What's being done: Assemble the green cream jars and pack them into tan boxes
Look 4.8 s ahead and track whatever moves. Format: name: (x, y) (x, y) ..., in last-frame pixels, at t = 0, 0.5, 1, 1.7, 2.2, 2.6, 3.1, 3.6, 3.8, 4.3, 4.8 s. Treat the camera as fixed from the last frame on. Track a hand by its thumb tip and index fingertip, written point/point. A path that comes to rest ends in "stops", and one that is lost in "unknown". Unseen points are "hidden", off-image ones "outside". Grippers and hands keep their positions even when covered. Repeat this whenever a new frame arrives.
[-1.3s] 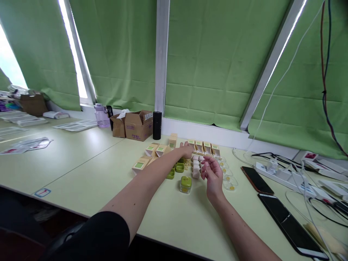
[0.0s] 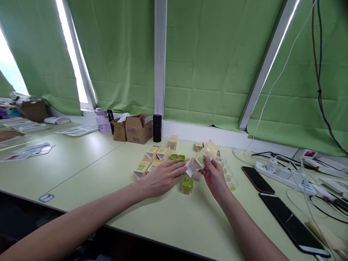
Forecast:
tan box with green label: (204, 155) (204, 155) (189, 163) (180, 150) (184, 157) (186, 159) (189, 158) (189, 160) stops
left hand: (177, 176)/(188, 175) (189, 167)/(188, 149) (180, 167)/(185, 166) (180, 161)/(176, 147) (180, 156)/(177, 147) (182, 158)/(179, 150) (186, 171)/(186, 157) (186, 168)/(186, 157) (186, 167)/(185, 157) (186, 167)/(186, 159) (187, 168)/(186, 160)
right hand: (206, 156)/(201, 157) (199, 163)/(202, 157) (200, 169)/(203, 156) unknown

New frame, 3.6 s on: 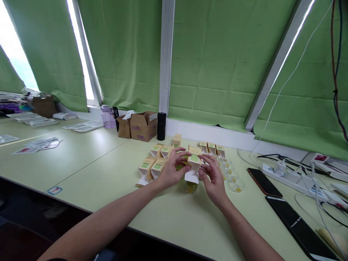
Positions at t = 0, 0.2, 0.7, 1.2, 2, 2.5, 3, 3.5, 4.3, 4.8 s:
left hand: (191, 167)/(191, 156) (191, 166)/(191, 156) (192, 166)/(191, 158) (192, 167)/(191, 159) (195, 179)/(196, 154) (195, 176)/(194, 154) (192, 168)/(190, 156) (191, 166)/(189, 157) (193, 171)/(190, 157) (194, 168)/(189, 157)

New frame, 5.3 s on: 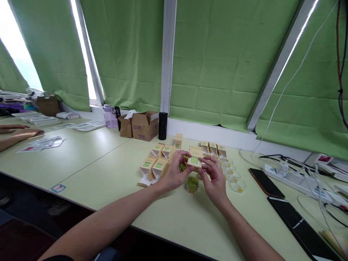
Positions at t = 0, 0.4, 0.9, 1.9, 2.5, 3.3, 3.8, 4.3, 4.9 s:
tan box with green label: (195, 159) (194, 157) (196, 152) (185, 159) (185, 185) (189, 186) stops
green cream jar with clear shell: (192, 184) (192, 184) (192, 184) (195, 183) (201, 172) (210, 162) (201, 167) (200, 169) (193, 175)
left hand: (195, 167)/(190, 158) (194, 168)/(191, 156) (189, 162)/(190, 150) (187, 162)/(183, 149) (183, 188)/(182, 168) (187, 168)/(192, 166) (189, 168)/(195, 162) (182, 175)/(193, 161) (182, 177)/(191, 160)
right hand: (200, 168)/(199, 160) (200, 168)/(199, 157) (200, 171)/(203, 154) (195, 188)/(194, 179) (200, 176)/(199, 168) (210, 164)/(212, 155) (203, 171)/(202, 160) (202, 171)/(200, 161) (197, 180)/(194, 169)

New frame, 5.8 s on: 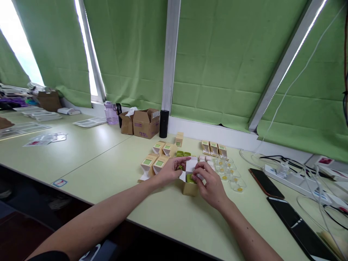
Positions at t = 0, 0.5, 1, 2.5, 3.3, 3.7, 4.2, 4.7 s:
left hand: (183, 175)/(192, 159) (183, 175)/(193, 160) (184, 175)/(193, 160) (194, 174)/(190, 163) (192, 176)/(190, 163) (191, 175)/(190, 164) (190, 175)/(189, 165) (188, 176)/(191, 173)
right hand: (195, 175)/(193, 177) (194, 177)/(192, 180) (195, 176)/(192, 179) (202, 176)/(202, 163) (196, 174)/(199, 165) (194, 175)/(198, 166) (194, 175)/(197, 165) (200, 174)/(199, 176)

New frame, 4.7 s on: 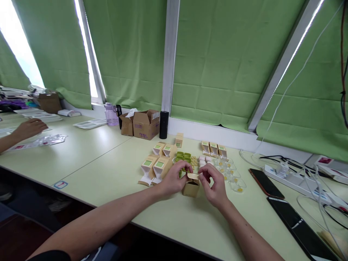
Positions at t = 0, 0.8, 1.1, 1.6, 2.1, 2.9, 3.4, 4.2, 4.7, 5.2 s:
left hand: (188, 177)/(191, 174) (188, 175)/(190, 175) (190, 180)/(191, 180) (188, 181)/(189, 183) (188, 182)/(187, 186) (186, 186)/(185, 188) (182, 173)/(187, 175) (182, 174)/(187, 177) (185, 172)/(187, 172) (194, 189)/(203, 176)
right hand: (200, 175)/(199, 177) (201, 179)/(200, 180) (201, 182)/(199, 183) (201, 183)/(199, 185) (202, 185)/(199, 188) (202, 187)/(200, 191) (203, 187)/(201, 181) (205, 184)/(202, 177) (210, 175)/(207, 171) (212, 174)/(209, 169)

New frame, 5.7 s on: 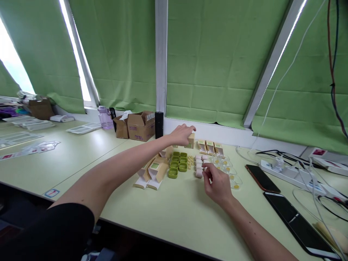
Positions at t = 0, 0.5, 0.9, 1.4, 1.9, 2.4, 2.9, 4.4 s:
tan box with green label: (190, 141) (183, 145) (184, 144) (183, 142) hidden hidden hidden (181, 140)
green inner jar cup: (172, 173) (172, 173) (172, 173) (172, 173) (172, 173) (172, 173) (172, 173) (187, 175)
left hand: (186, 142)/(195, 131) (184, 146)/(188, 141) (185, 153)/(187, 147) (191, 152)/(188, 146) (191, 147)/(188, 143) (192, 147)/(189, 142) (192, 137)/(192, 134) (184, 179)/(181, 181)
right hand: (206, 173)/(203, 169) (204, 174)/(201, 169) (203, 174)/(200, 170) (202, 175)/(199, 171) (202, 175)/(198, 171) (201, 175)/(197, 171) (200, 177)/(196, 175) (191, 181)/(190, 171)

